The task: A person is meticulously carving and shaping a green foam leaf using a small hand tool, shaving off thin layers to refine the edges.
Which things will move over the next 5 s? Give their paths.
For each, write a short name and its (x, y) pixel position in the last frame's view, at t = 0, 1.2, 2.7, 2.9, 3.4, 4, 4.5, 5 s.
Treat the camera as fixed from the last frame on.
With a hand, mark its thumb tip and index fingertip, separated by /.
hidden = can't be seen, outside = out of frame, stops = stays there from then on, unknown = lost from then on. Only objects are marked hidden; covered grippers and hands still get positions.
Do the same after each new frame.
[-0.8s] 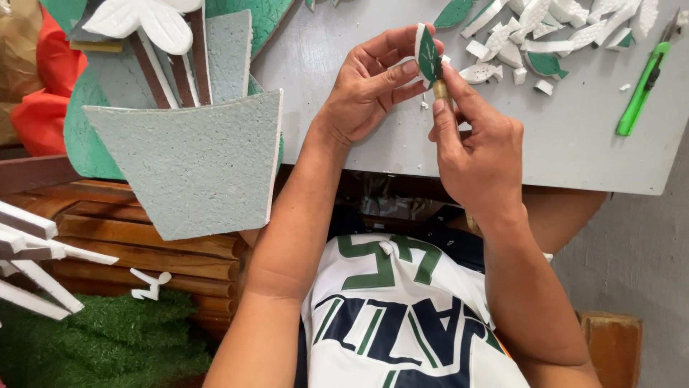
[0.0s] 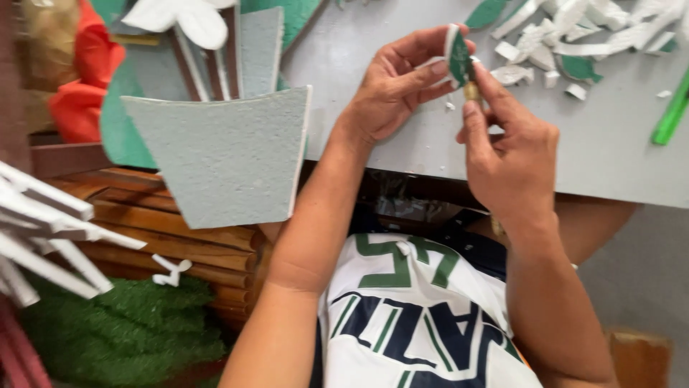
left hand: (446, 70)/(460, 30) (442, 65)/(463, 38) stops
right hand: (471, 106)/(476, 60) (462, 111)/(463, 73) (467, 111)/(464, 73) (466, 111)/(462, 71) (461, 113)/(458, 74) (471, 117)/(467, 76) (463, 113)/(458, 73) (469, 118)/(465, 77)

